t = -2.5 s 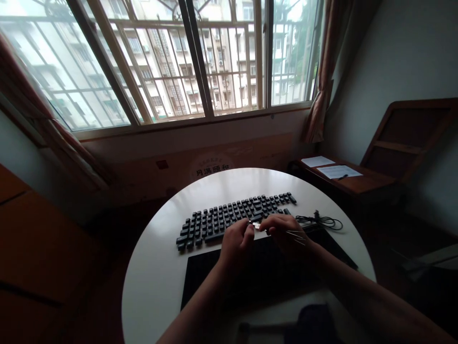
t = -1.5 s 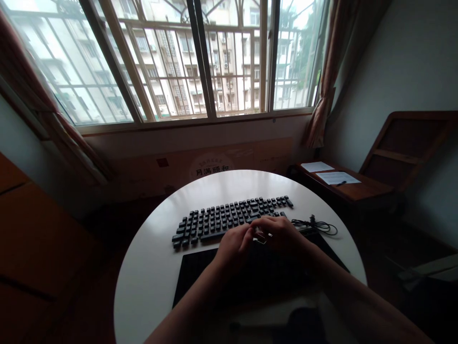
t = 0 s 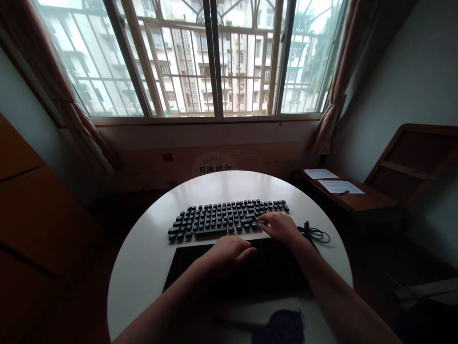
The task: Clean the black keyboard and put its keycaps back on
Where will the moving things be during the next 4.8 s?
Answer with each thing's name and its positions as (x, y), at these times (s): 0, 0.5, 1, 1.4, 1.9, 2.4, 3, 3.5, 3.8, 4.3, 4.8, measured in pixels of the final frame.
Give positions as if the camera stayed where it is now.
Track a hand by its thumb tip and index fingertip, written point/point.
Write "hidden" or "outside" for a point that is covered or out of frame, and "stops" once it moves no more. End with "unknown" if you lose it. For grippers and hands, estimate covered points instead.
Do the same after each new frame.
wire keycap puller: (278, 228) (320, 239) (313, 264) (316, 265) (307, 267) (312, 268) (276, 248) (262, 229) (269, 221) (263, 239) (285, 230)
black keycap: hidden hidden hidden hidden hidden (302, 278) (256, 243) (243, 227) (239, 222) (243, 225) (267, 220)
left hand: (255, 251)/(244, 262) (256, 254)/(245, 262) (256, 255)/(246, 262) (256, 256)/(246, 261) (256, 256)/(245, 261) (256, 257)/(246, 262) (255, 243)/(254, 251) (243, 224)/(241, 236) (242, 223)/(238, 234) (246, 226)/(244, 235) (256, 259)/(247, 266)
right hand: (261, 226)/(258, 222) (328, 220)/(301, 238) (304, 255)/(306, 265) (306, 256)/(307, 266) (299, 261)/(300, 273) (304, 263)/(305, 275) (272, 240)/(268, 250) (252, 223)/(249, 233) (259, 215)/(252, 216) (244, 236)/(241, 230) (267, 225)/(266, 221)

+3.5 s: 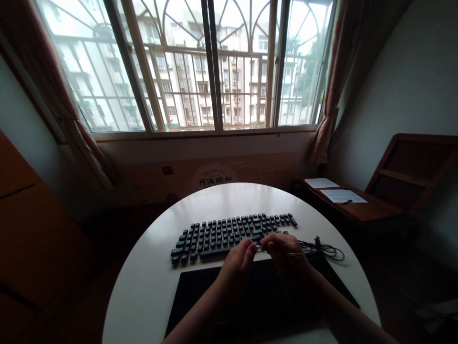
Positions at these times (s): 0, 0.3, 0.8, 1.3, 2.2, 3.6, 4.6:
wire keycap puller: (278, 249) (283, 239) (277, 259) (297, 246) (294, 248) hidden (343, 293)
black keycap: (255, 247) (250, 241) (255, 243) (277, 236) (276, 242) hidden hidden
left hand: (255, 243)/(252, 256) (253, 241)/(249, 254) (258, 245)/(256, 255) (271, 282)/(261, 291) stops
right hand: (266, 243)/(263, 253) (272, 233)/(264, 234) (257, 257)/(252, 250) (278, 242)/(276, 237) (279, 243)/(276, 242) unknown

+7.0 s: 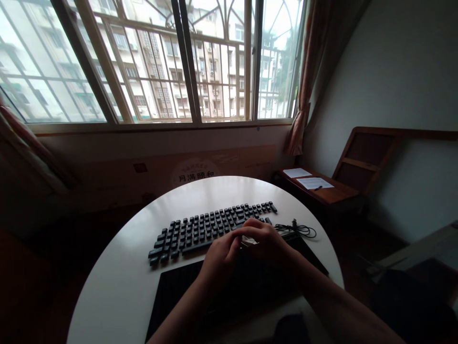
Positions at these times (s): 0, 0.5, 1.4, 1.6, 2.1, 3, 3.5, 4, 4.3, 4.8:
wire keycap puller: (259, 242) (276, 229) (280, 232) (279, 232) (294, 218) (301, 228) (291, 223) (286, 223) (287, 222) (327, 253)
black keycap: (238, 235) (256, 219) (262, 226) (262, 228) (262, 228) (262, 228) (262, 228) hidden hidden hidden
left hand: (241, 237)/(248, 237) (242, 240)/(241, 255) (253, 259)/(246, 272) (254, 260)/(247, 273) (252, 273)/(249, 268) (255, 284)/(255, 264) (255, 285)/(255, 265) (255, 284)/(255, 265) (255, 286)/(254, 266) (262, 288)/(262, 263)
right hand: (242, 243)/(233, 236) (255, 222)/(252, 217) (264, 230)/(261, 227) (263, 228)/(260, 223) (283, 205)/(275, 202) (293, 232)/(286, 229) (274, 223)/(271, 218) (273, 223)/(269, 219) (272, 219)/(269, 216) (318, 232)/(308, 244)

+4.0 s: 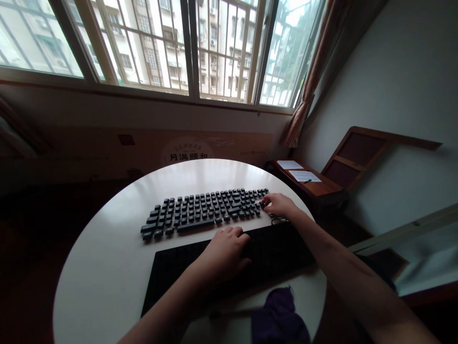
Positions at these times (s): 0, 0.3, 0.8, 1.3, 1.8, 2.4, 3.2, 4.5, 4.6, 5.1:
wire keycap puller: (279, 209) (281, 208) (319, 237) (319, 244) (316, 249) (324, 257) (297, 271) (290, 256) (288, 253) (286, 211)
black keycap: hidden hidden hidden hidden hidden (304, 257) (267, 254) (263, 242) (261, 240) (268, 206)
left hand: (248, 262)/(249, 245) (247, 264)/(248, 246) (255, 266)/(256, 244) (262, 280)/(267, 246) (264, 279)/(266, 248) (264, 279)/(266, 248) (267, 258)/(260, 256) (262, 250)/(258, 251) (261, 247)/(258, 248) (260, 251)/(251, 254)
right hand: (267, 209)/(263, 205) (267, 205)/(264, 202) (314, 219)/(301, 229) (307, 234)/(309, 247) (303, 242)/(307, 254) (321, 247)/(318, 261) (288, 267)/(284, 275) (274, 249)/(263, 243) (272, 247)/(262, 241) (271, 210)/(269, 207)

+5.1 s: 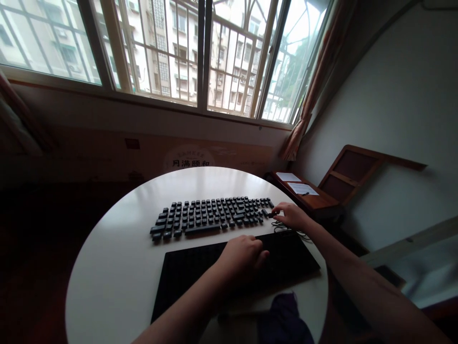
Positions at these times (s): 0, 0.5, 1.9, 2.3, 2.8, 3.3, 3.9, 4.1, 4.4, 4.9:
wire keycap puller: (288, 219) (284, 220) (333, 251) (330, 250) (330, 250) (330, 252) (333, 256) (337, 256) (338, 256) (313, 280)
black keycap: hidden hidden hidden hidden hidden hidden (318, 263) (322, 262) (324, 263) (281, 263)
left hand: (266, 254)/(258, 258) (267, 261)/(258, 265) (267, 277)/(269, 247) (267, 277)/(269, 248) unknown
right hand: (275, 217)/(273, 215) (271, 221)/(267, 218) (324, 244)/(318, 251) (324, 240)/(321, 250) (325, 241)/(321, 252) (324, 242)/(319, 252) (327, 248)/(323, 258) (333, 247)/(327, 256) (334, 248)/(328, 256) (307, 282)/(291, 281)

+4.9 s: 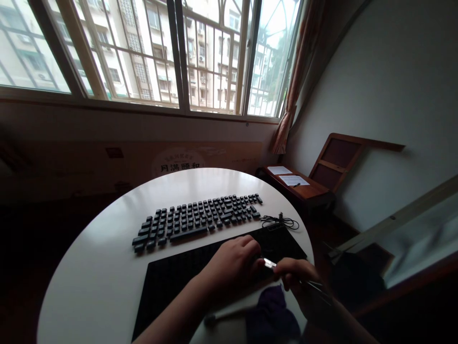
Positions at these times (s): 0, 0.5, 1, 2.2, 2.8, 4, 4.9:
wire keycap puller: (292, 274) (304, 274) (284, 273) (278, 212) (275, 230) outside outside
black keycap: (261, 261) (265, 258) (259, 256) (262, 214) stops
purple cloth: (272, 315) (272, 315) (272, 315) (272, 315) (272, 315) (272, 315) (272, 326)
left hand: (261, 263)/(257, 262) (259, 267)/(257, 268) (257, 266)/(254, 268) (256, 260)/(244, 271) (247, 243)/(237, 256) outside outside
right hand: (286, 277)/(273, 277) (310, 274)/(290, 275) (268, 270)/(260, 259) (263, 215)/(262, 214) (265, 239)/(261, 235) outside (296, 331)/(287, 329)

